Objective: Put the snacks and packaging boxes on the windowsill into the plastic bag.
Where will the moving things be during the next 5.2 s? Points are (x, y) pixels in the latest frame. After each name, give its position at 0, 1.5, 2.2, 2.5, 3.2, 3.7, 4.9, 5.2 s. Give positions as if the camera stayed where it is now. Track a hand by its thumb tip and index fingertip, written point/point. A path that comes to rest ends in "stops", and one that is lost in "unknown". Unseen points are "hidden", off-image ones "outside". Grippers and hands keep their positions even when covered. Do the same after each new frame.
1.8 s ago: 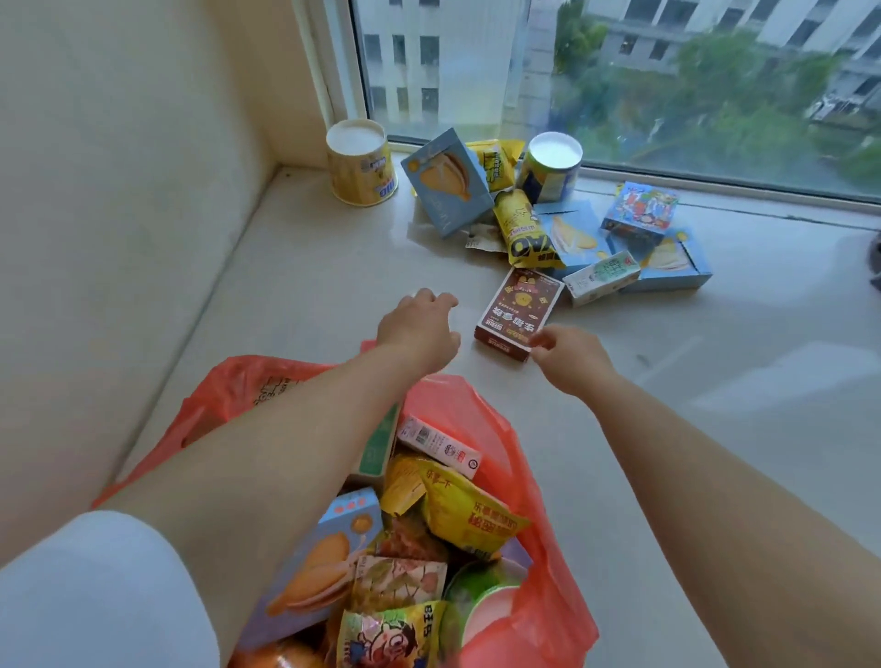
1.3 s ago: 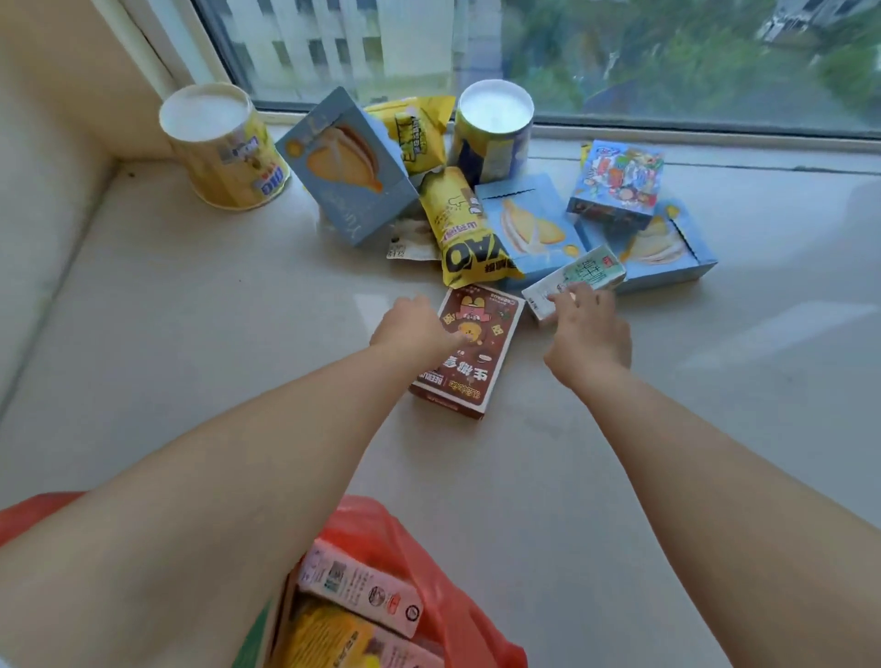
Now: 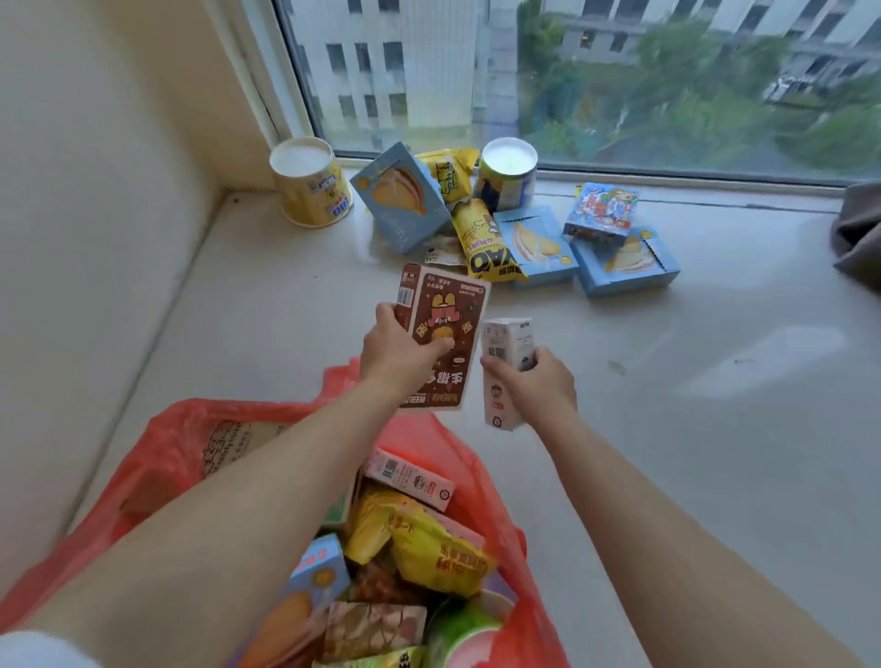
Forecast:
brown snack box: (440, 335) (429, 483) (394, 563) stops
small white drink carton: (507, 369) (485, 542) (508, 534) (449, 543) (485, 554) stops
small beige snack packet: (443, 252) (443, 252) (443, 252) (443, 252) (443, 252) hidden (436, 236) (444, 229)
left hand: (452, 334)/(410, 317) (397, 533)/(390, 473) (355, 587)/(416, 551) (362, 591)/(405, 558) (456, 360)/(464, 333) (474, 254)/(470, 237) (498, 255)/(446, 235) (496, 252)/(456, 248)
right hand: (484, 355)/(512, 363) (479, 574)/(498, 539) (482, 527)/(523, 491) (438, 552)/(475, 492) (506, 392)/(504, 382) (534, 291)/(537, 272) (517, 271)/(571, 256) (516, 262)/(563, 261)

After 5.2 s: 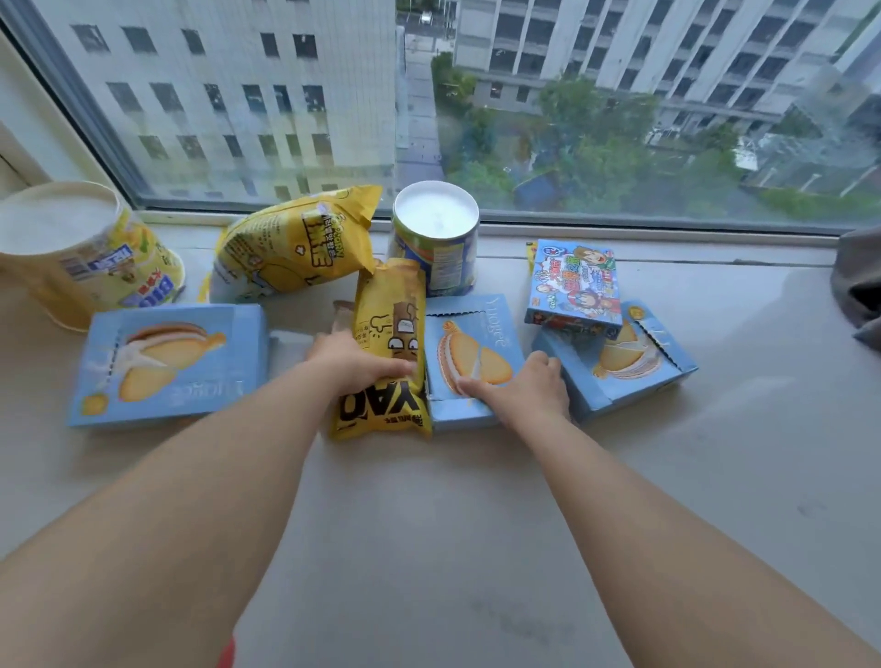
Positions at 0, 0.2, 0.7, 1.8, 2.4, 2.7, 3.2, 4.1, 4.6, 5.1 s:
long yellow YAO snack pack: (385, 350) (400, 356) (370, 542) hidden hidden hidden hidden hidden hidden hidden
small beige snack packet: (337, 325) (351, 337) (305, 512) hidden outside outside outside outside stops
light blue biscuit box: (471, 358) (478, 381) (464, 568) outside outside outside outside outside outside hidden
small yellow snack sachet: hidden hidden hidden hidden (360, 565) (360, 565) (360, 565) (360, 565) (377, 537) (269, 458)
left hand: (425, 361)/(363, 347) (416, 386)/(370, 366) (378, 609)/(335, 551) unknown
right hand: (458, 376)/(529, 361) (459, 400)/(532, 392) (454, 602)/(487, 617) unknown

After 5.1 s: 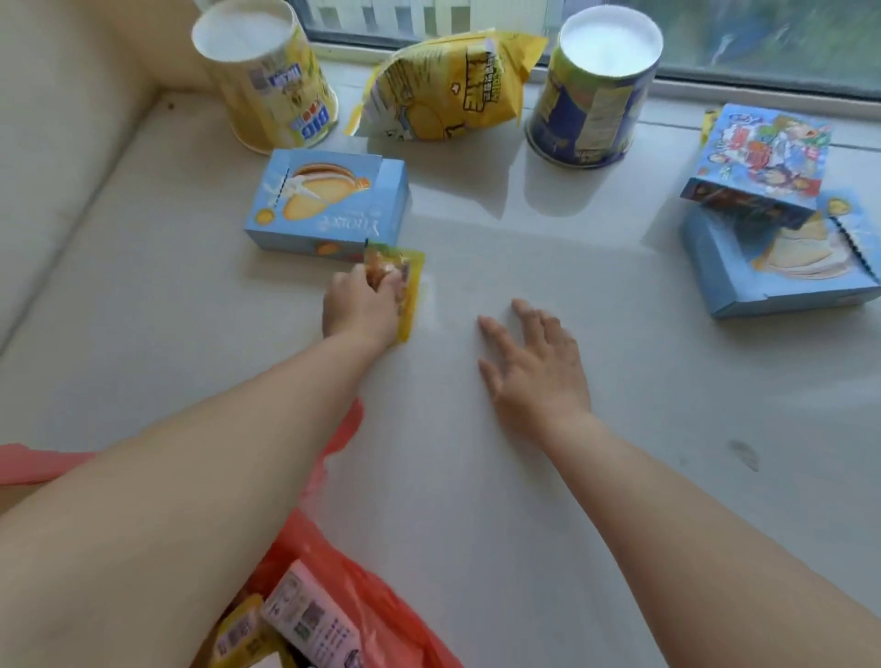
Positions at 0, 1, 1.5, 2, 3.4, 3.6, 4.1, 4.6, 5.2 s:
light blue biscuit box: (329, 202) (401, 275) (491, 344) (713, 348) (687, 242) (684, 248) (703, 254) (619, 234) (619, 337)
light blue biscuit box: (787, 256) (787, 256) (787, 256) (787, 256) (787, 256) (787, 256) (758, 281) (698, 258) (671, 323)
blue cartoon candy box: (758, 161) (758, 161) (758, 161) (758, 161) (794, 163) (842, 225) (817, 263) (735, 233) (634, 309)
small yellow snack sachet: (395, 287) (373, 267) (472, 365) (620, 366) (594, 265) (595, 266) (592, 270) (533, 230) (505, 328)
left hand: (393, 268)/(374, 283) (381, 284)/(336, 252) (480, 327)/(437, 339) (651, 323)/(571, 319) (637, 262)/(584, 249) (630, 264)/(583, 253) (628, 263)/(586, 251) (574, 223)/(504, 238) (541, 333)/(484, 322)
right hand: (482, 350)/(485, 306) (497, 319)/(517, 287) (544, 375)/(532, 378) (749, 343)/(726, 387) (825, 187)/(791, 230) (840, 274)/(801, 305) (805, 240)/(782, 286) (722, 231)/(728, 261) (652, 310)/(697, 315)

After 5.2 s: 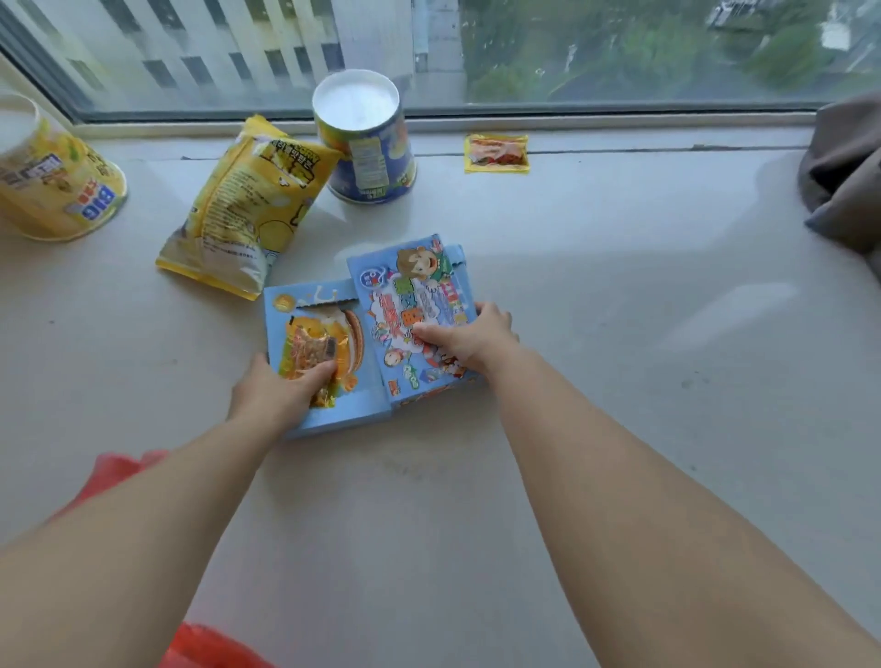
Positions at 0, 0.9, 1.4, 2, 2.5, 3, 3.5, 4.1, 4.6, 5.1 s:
light blue biscuit box: (325, 355) outside hidden hidden hidden hidden hidden hidden hidden hidden
light blue biscuit box: (434, 324) outside hidden hidden hidden hidden hidden hidden hidden hidden
blue cartoon candy box: (414, 317) outside hidden hidden hidden outside outside outside stops
small yellow snack sachet: (310, 358) (154, 643) outside hidden hidden hidden hidden hidden hidden hidden
red plastic bag: (138, 572) (138, 572) (138, 572) (138, 572) (270, 598) (239, 621) (239, 645) (277, 622) (269, 646) (252, 665)
left hand: (332, 357)/(289, 358) (170, 666)/(111, 597) unknown
right hand: (407, 318)/(468, 310) outside/(483, 588) unknown

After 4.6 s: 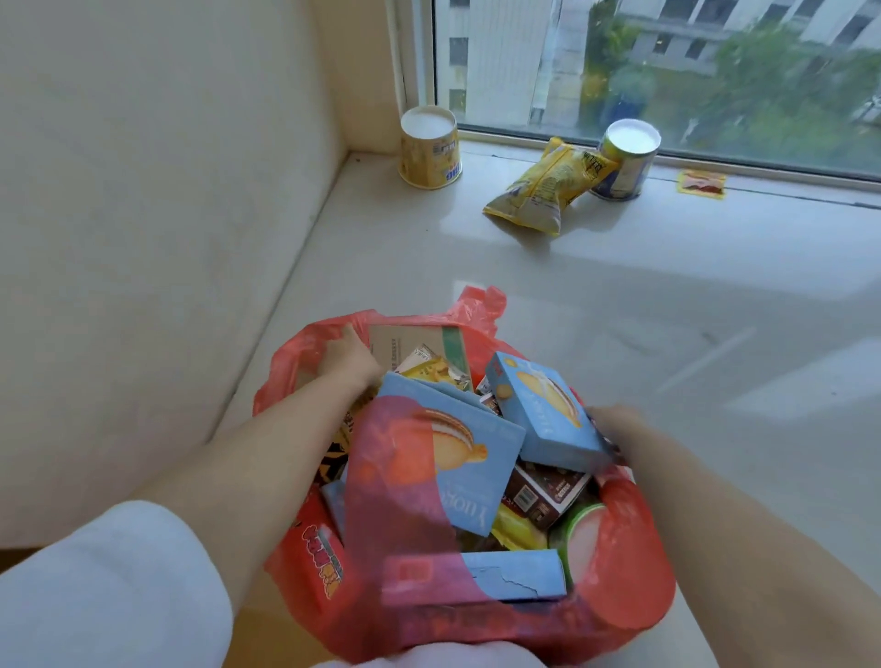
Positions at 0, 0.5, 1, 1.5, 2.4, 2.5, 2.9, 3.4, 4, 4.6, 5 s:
yellow sachet with red picture: (701, 183) (701, 183) (701, 183) (701, 183) (701, 183) (701, 183) (701, 183) (701, 183) (701, 183) (684, 194) (700, 130)
red plastic bag: (461, 482) (466, 478) (475, 453) (500, 429) (501, 426) (509, 426) (518, 439) (518, 430) stops
left hand: (375, 371)/(346, 339) (337, 302)/(341, 309) (325, 234)/(345, 234) (370, 244)/(384, 244) (469, 346)/(465, 288) (498, 342)/(494, 290) (566, 310)/(557, 272) (587, 193)/(577, 183) (581, 196)/(570, 157) stops
right hand: (577, 415)/(587, 433) (624, 429)/(623, 428) (692, 391)/(687, 389) (761, 314)/(740, 315) outside/(865, 432) outside (823, 340)/(808, 319) (659, 236)/(657, 237) (668, 202)/(677, 184) (681, 198)/(694, 197) (696, 132)/(695, 136)

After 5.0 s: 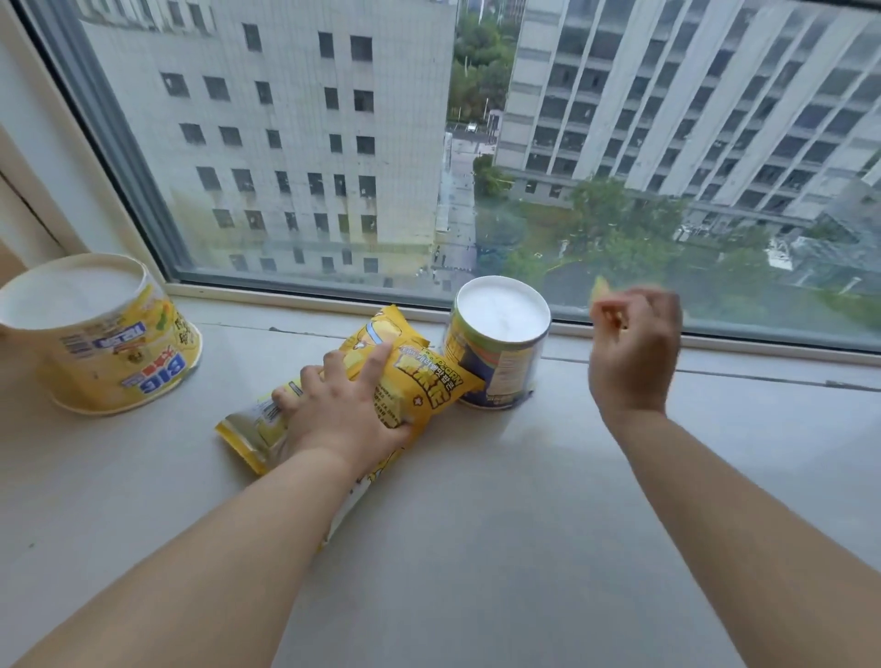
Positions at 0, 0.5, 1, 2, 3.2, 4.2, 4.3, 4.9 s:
yellow sachet with red picture: (606, 300) (471, 302) (529, 418) hidden hidden hidden hidden hidden
puffy yellow snack bag: (358, 406) (361, 401) (347, 484) hidden hidden hidden hidden hidden
dark blue noodle cup: (496, 342) (492, 352) (537, 484) hidden hidden hidden hidden hidden
left hand: (417, 409)/(384, 335) (416, 412)/(382, 334) (373, 527)/(337, 419) unknown
right hand: (600, 305)/(599, 311) (441, 327)/(466, 267) (495, 471)/(520, 383) unknown

